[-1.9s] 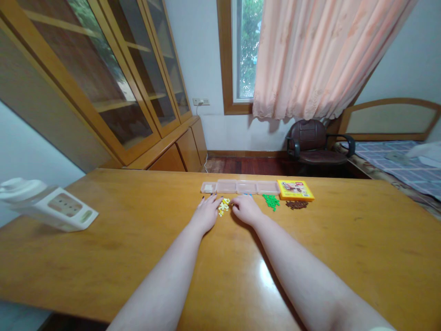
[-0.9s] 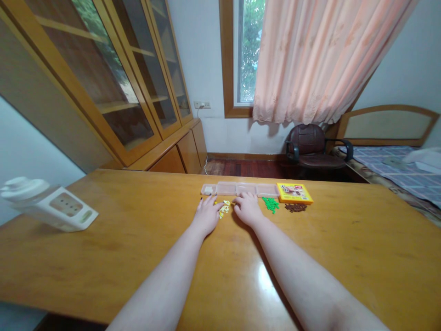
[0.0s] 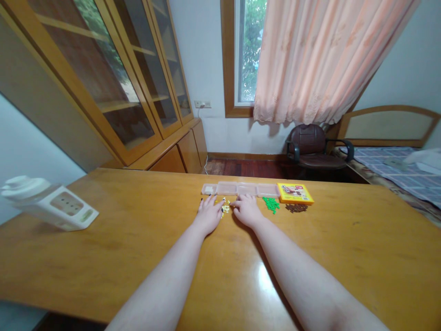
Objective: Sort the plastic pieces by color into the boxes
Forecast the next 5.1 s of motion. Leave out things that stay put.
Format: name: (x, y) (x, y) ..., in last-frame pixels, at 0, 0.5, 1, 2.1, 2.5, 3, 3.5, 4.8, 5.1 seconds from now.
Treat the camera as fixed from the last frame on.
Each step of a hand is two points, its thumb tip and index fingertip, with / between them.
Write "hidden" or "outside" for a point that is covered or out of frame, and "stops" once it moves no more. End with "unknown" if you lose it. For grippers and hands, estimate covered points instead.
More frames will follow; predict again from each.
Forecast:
left hand: (221, 210)/(224, 201) (218, 209)/(224, 204) (221, 212)/(228, 210) (226, 213)/(223, 200) (223, 211)/(221, 200) (225, 213)/(224, 201) (222, 215)/(217, 203) (219, 227)/(220, 218) (214, 223)/(212, 209)
right hand: (236, 207)/(230, 206) (235, 208)/(229, 202) (231, 209)/(227, 203) (232, 207)/(230, 204) (232, 208)/(230, 204) (232, 207)/(231, 204) (233, 208)/(229, 205) (232, 211)/(225, 211) (232, 213)/(225, 214)

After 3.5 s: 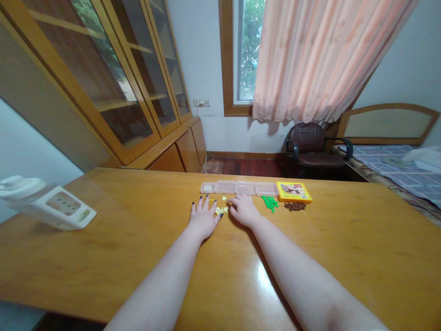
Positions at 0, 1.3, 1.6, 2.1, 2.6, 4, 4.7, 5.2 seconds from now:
left hand: (220, 214)/(216, 202) (218, 226)/(219, 217) (213, 222)/(211, 208) (213, 218)/(212, 206) (217, 223)/(220, 219) (227, 236)/(220, 218) (219, 228)/(206, 216) (234, 247)/(222, 228)
right hand: (232, 207)/(228, 204) (231, 210)/(224, 210) (231, 212)/(224, 213) (230, 213)/(224, 213) (231, 212)/(227, 215) (232, 209)/(228, 212) stops

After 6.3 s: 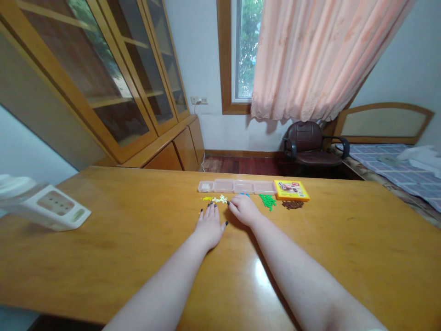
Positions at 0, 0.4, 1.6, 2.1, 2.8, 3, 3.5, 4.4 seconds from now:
left hand: (223, 221)/(217, 207) (225, 216)/(218, 200) (227, 216)/(226, 202) (223, 210)/(221, 196) (223, 212)/(211, 197) (222, 215)/(206, 203) (221, 210)/(212, 198) (213, 201)/(208, 190)
right hand: (229, 204)/(229, 210) (231, 202)/(233, 210) (227, 204)/(225, 206) (227, 205)/(226, 207) (225, 206)/(224, 208) (226, 208)/(226, 212) (225, 209)/(222, 208) (236, 206)/(243, 212)

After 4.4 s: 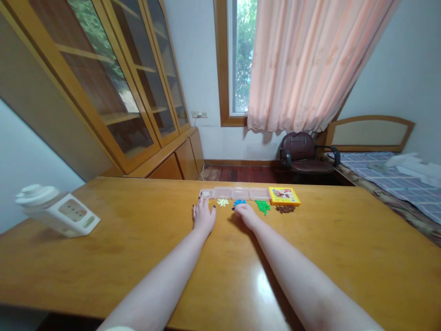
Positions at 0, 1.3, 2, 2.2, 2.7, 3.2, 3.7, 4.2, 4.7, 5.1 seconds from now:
small clear plastic box with hinged lid: (206, 193) hidden (253, 219) (250, 221) (248, 217) (246, 216) (247, 216) (247, 214) (253, 217) (254, 219)
left hand: (213, 207)/(208, 197) (230, 237)/(226, 218) (249, 226)/(255, 214) (247, 227)/(250, 212) (250, 223)/(248, 208) (249, 217)/(247, 214) (250, 215)/(248, 213) (250, 215)/(248, 210) (253, 223)/(250, 207) (253, 226)/(245, 201)
right hand: (234, 210)/(240, 216) (262, 220)/(264, 228) (260, 214)/(263, 221) (261, 213)/(264, 220) (252, 223)/(247, 212) (250, 220)/(246, 211) (250, 218)/(247, 213) (250, 216)/(247, 213) (265, 202)/(259, 205) (263, 204)/(262, 207)

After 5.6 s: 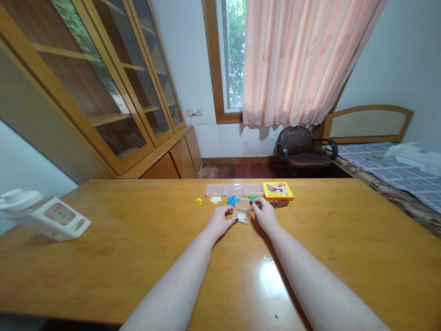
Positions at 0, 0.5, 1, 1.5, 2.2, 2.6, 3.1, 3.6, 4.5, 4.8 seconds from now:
bunch of yellow plastic pieces: (199, 200) (199, 200) (199, 200) (199, 200) (199, 200) (199, 200) (199, 200) (199, 200) (199, 200) (243, 235)
left hand: (236, 220)/(237, 210) (235, 218)/(235, 212) (208, 202)/(198, 193) (215, 219)/(207, 206) (263, 253)/(246, 229) (227, 219)/(230, 216) (225, 226)/(224, 228) (230, 211)/(232, 211) (238, 235)/(240, 234) (237, 233)/(238, 234)
right hand: (252, 203)/(252, 204) (252, 203)/(250, 205) (256, 200)/(251, 203) (256, 201)/(251, 203) (259, 198)/(254, 203) (260, 199)/(255, 203) (256, 203)/(254, 211) (237, 234)/(235, 234) (245, 222)/(245, 226) (247, 241)/(250, 234)

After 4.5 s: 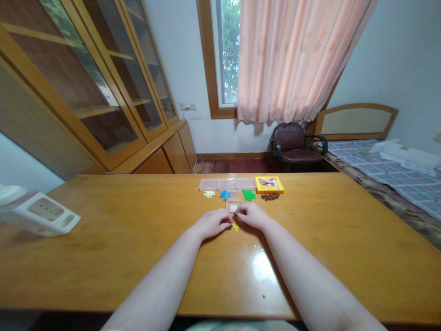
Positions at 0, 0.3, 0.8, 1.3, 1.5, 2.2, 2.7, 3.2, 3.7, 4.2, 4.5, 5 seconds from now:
bunch of yellow plastic pieces: (235, 227) (235, 226) (235, 219) (236, 218) stops
left hand: (230, 226)/(232, 225) (229, 225)/(230, 225) (229, 222)/(231, 221) (231, 222)/(233, 222) (230, 221)/(232, 221) (233, 229)/(233, 228) (231, 219)/(232, 220) (232, 218)/(235, 218) (231, 219)/(231, 219) (228, 206)/(230, 206) (228, 208)/(231, 207) (233, 222)/(234, 222)
right hand: (237, 214)/(237, 218) (238, 232)/(242, 225) (243, 217)/(244, 218) (245, 220)/(244, 221) (243, 221)/(241, 220) (243, 222)/(242, 224) (242, 209)/(240, 208) (241, 223)/(237, 224) (240, 219)/(241, 221) (242, 206)/(240, 206) (242, 222)/(241, 221) (242, 219)/(242, 222)

